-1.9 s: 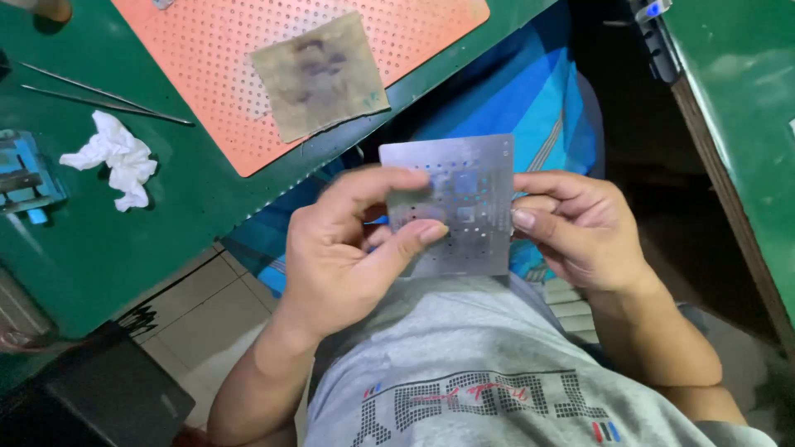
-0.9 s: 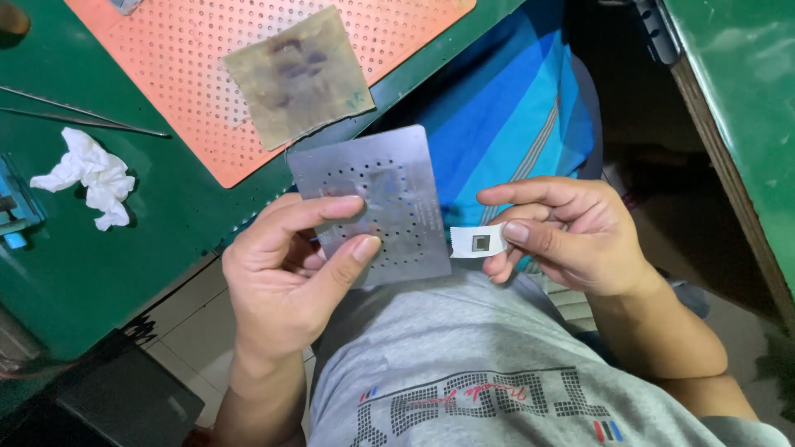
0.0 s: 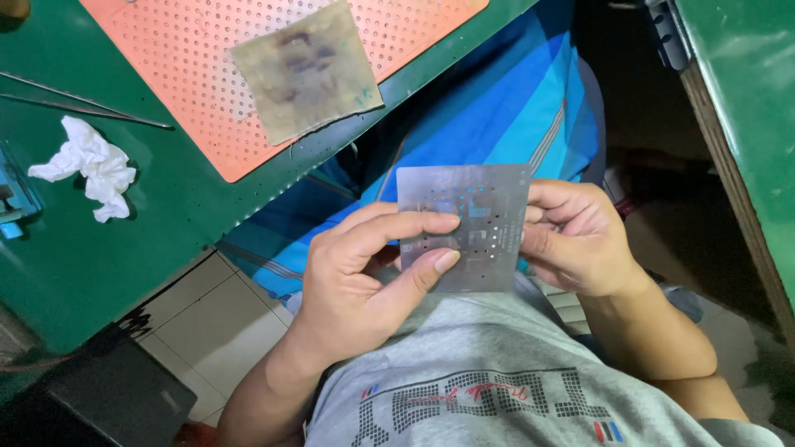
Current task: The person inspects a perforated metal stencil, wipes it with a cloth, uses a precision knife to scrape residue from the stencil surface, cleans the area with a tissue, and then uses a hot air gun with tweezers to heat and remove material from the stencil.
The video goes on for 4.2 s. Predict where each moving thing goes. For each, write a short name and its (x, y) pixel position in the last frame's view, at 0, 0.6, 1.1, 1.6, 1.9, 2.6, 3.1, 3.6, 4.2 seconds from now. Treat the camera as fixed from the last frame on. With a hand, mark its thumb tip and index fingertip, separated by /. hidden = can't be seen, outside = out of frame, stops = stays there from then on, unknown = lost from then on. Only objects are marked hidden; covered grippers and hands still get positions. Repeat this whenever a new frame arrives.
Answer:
perforated metal stencil: (462, 228) (430, 212) (450, 232) (454, 226) stops
left hand: (452, 257)/(450, 225) (397, 227)/(414, 198) (442, 254)/(437, 220) (448, 245)/(443, 209) (448, 245)/(443, 209) (452, 246)/(448, 207) stops
right hand: (514, 238)/(487, 204) (523, 222)/(507, 181) (499, 245)/(470, 214) (501, 246)/(467, 210) (502, 246)/(472, 214) stops

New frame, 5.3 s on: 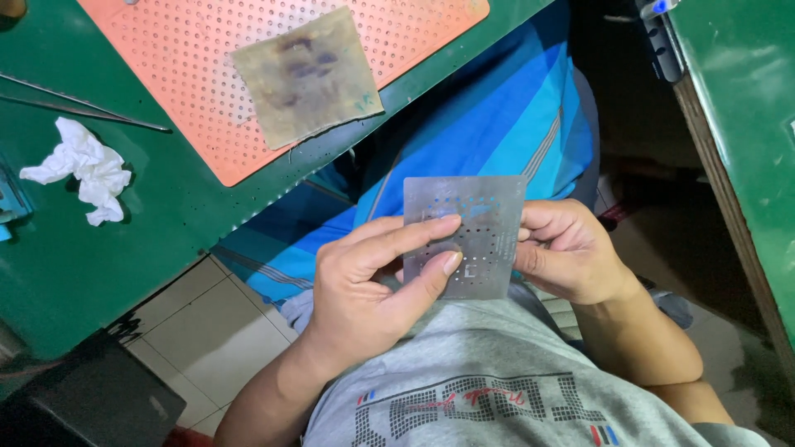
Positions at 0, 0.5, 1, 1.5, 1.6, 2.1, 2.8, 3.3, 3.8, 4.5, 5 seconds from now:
perforated metal stencil: (462, 237) (462, 238) (461, 237) (460, 236) (430, 227) (379, 213) (454, 235) stops
white tape strip with small chip: hidden hidden hidden hidden (497, 258) (480, 264) hidden hidden hidden hidden hidden
left hand: (454, 258)/(450, 223) (456, 259)/(451, 221) (455, 257)/(451, 219) (453, 259)/(449, 221) (426, 251)/(414, 215) (379, 240)/(360, 205) (449, 258)/(442, 221) stops
right hand: (502, 254)/(470, 228) (505, 256)/(471, 228) (505, 257)/(474, 229) (509, 256)/(477, 224) (508, 254)/(486, 220) (510, 253)/(480, 221) (507, 258)/(477, 225) stops

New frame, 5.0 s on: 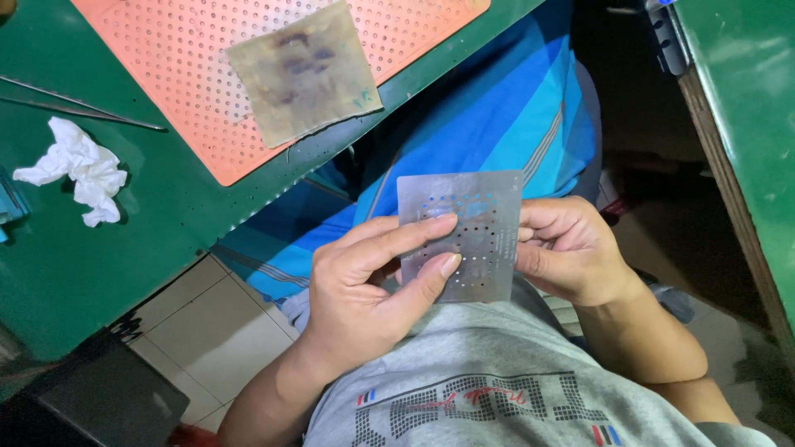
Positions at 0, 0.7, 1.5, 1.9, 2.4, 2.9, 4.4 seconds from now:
right hand: (509, 259)/(475, 229) (511, 258)/(479, 230) (510, 257)/(477, 225) (506, 255)/(472, 222) (509, 255)/(476, 226) (507, 256)/(473, 225) (534, 234)/(483, 213)

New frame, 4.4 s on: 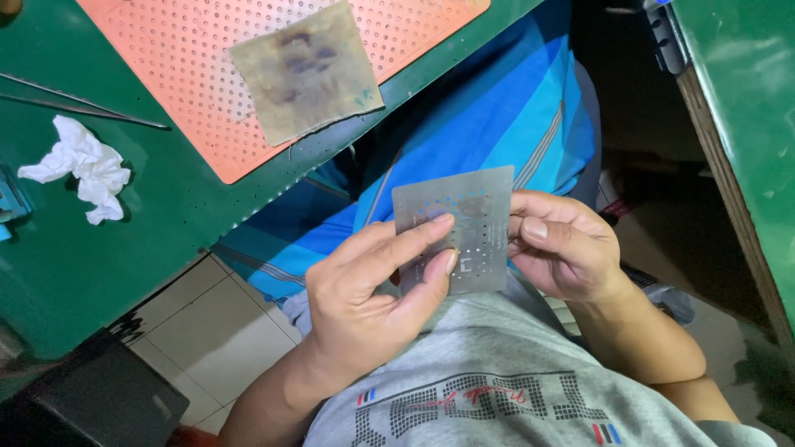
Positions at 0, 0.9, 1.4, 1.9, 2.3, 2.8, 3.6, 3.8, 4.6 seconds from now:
perforated metal stencil: (452, 232) (457, 235) (453, 229) (453, 228) (477, 249) outside (413, 294) (383, 305) (394, 267)
white tape strip with small chip: hidden hidden hidden hidden hidden outside (440, 267) (414, 289) (416, 248)
left hand: (446, 253)/(442, 222) (451, 252)/(451, 231) (453, 249)/(445, 218) (452, 245)/(445, 215) (461, 280)/(466, 274) outside (303, 273)/(271, 310) (442, 324)/(294, 148) (382, 258)/(376, 232)
right hand: (534, 231)/(483, 211) (505, 272)/(488, 208) (505, 265)/(483, 203) (507, 262)/(479, 203) (477, 277)/(489, 182) outside/(525, 418) (453, 283)/(475, 144) (434, 297)/(458, 170) (455, 256)/(449, 200)

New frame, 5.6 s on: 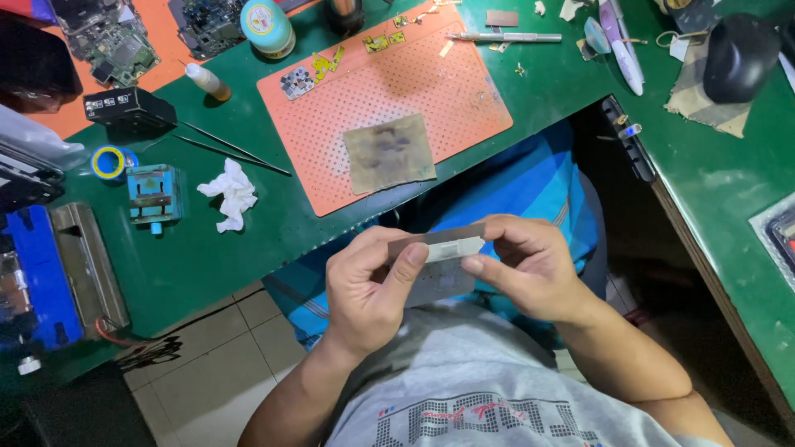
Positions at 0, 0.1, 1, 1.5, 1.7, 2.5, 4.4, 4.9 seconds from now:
perforated metal stencil: (436, 263) (434, 265) (422, 265) (422, 145) (458, 54) (489, 13) (496, 55) (415, 150)
beige and black tape rolls: (678, 5) (678, 5) (678, 5) (678, 5) outside outside hidden (723, 17)
left hand: (418, 243)/(432, 249) (437, 259)/(435, 230) (454, 265)/(421, 198) (406, 162)/(383, 96) (437, 84)/(430, 42) outside (445, 21)/outside (400, 134)/(414, 105)
right hand: (464, 262)/(463, 259) (468, 255)/(468, 263) (467, 267)/(462, 272) (531, 136)/(537, 113) (664, 3)/outside (580, 87)/outside unknown

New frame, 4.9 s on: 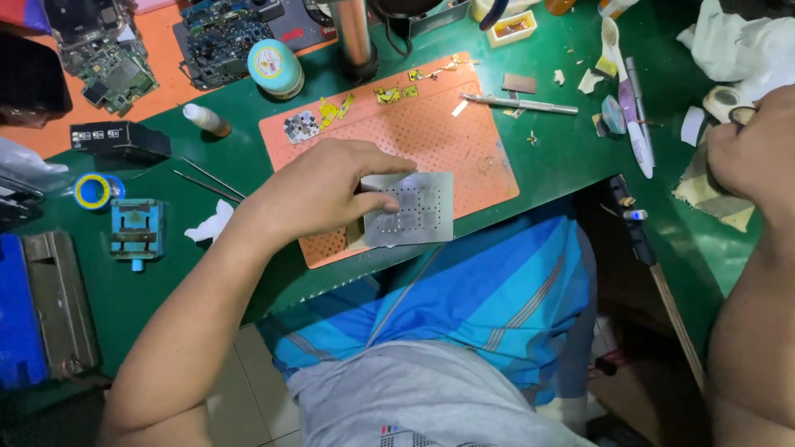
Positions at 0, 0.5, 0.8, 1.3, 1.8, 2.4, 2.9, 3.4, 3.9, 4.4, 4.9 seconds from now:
perforated metal stencil: (409, 209) (406, 208) (406, 208) (400, 204) (408, 219) (387, 184) (373, 180) (370, 166) stops
stained tan cloth: (356, 230) (356, 230) (356, 230) (356, 230) (379, 203) (336, 193) hidden hidden hidden hidden hidden
silver precision knife: (522, 104) (485, 100) (487, 95) (430, 159) (463, 160) (437, 113) (435, 145) (456, 191) (454, 235) (388, 201) (380, 197)
left hand: (393, 205)/(412, 174) (346, 173)/(363, 153) (318, 197)/(361, 165) (335, 174)/(356, 158) (355, 184)/(361, 179) (328, 151)/(349, 133) (358, 186)/(347, 167) (345, 192)/(344, 178) (353, 200)/(352, 188) (361, 215)/(355, 192) (363, 225)/(355, 192)
right hand: (729, 126)/(758, 120) (514, 115)/(512, 97) (515, 97)/(517, 87) (423, 191)/(431, 159) (450, 200)/(452, 183) (422, 154)/(429, 147) (419, 170)/(425, 146) (472, 217)/(472, 186) (444, 257)/(445, 241) (416, 230)/(403, 220) (415, 226)/(396, 217)

